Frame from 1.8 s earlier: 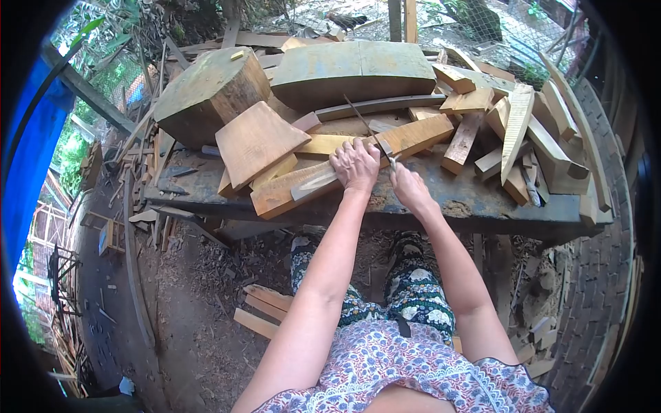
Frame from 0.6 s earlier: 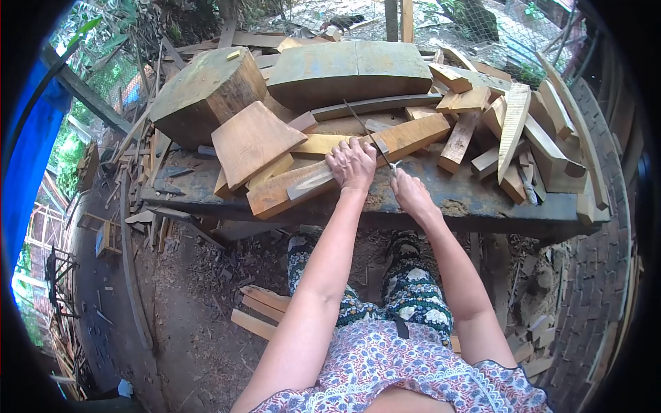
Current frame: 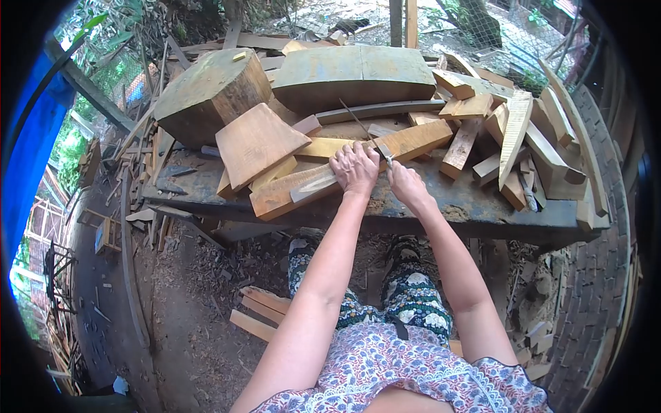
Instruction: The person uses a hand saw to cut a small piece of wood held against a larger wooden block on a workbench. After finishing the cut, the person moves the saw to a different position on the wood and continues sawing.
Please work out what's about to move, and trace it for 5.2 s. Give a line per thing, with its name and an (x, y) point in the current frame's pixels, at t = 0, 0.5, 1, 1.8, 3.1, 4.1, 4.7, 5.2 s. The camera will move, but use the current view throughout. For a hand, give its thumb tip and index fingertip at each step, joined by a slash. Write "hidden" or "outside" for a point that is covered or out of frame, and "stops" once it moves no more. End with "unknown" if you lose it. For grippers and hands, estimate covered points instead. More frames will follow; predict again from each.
right hand: (389, 170)/(394, 172) (390, 171)/(396, 172) (395, 182)/(400, 182) (391, 183)/(396, 184) (392, 176)/(394, 182) (391, 179)/(396, 184) (393, 178)/(397, 182) (393, 183)/(397, 188)

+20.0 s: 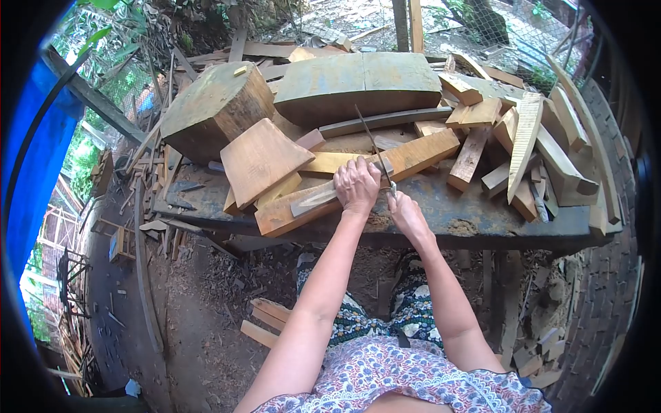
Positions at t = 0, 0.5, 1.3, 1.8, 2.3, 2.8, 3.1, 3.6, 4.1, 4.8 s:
narrow-bladed hand saw: (381, 160) (380, 160) (383, 170) (380, 161) (384, 169) (381, 162) (386, 175) (386, 177) (386, 174) (382, 162)
right hand: (390, 194)/(393, 202) (389, 194)/(393, 201) (392, 205)/(396, 211) (388, 196)/(392, 204) (393, 205)/(396, 215) (390, 197)/(393, 205) (392, 210)/(396, 218) (393, 211)/(398, 220) (392, 210)/(396, 219) (389, 196)/(392, 206)

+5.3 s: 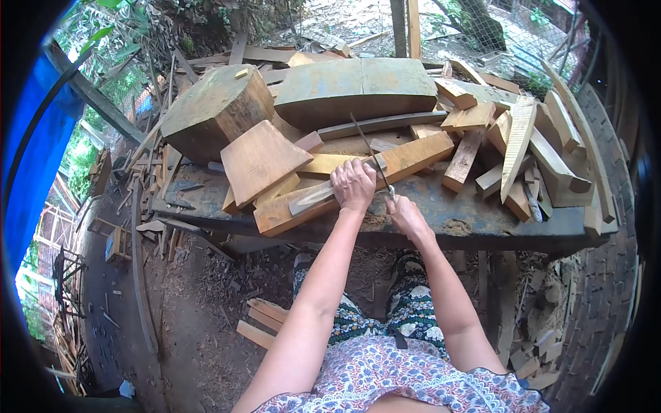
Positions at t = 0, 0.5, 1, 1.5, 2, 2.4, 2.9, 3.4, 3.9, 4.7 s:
right hand: (387, 199)/(391, 209) (383, 194)/(390, 207) (383, 192)/(390, 204) (381, 189)/(389, 204) stops

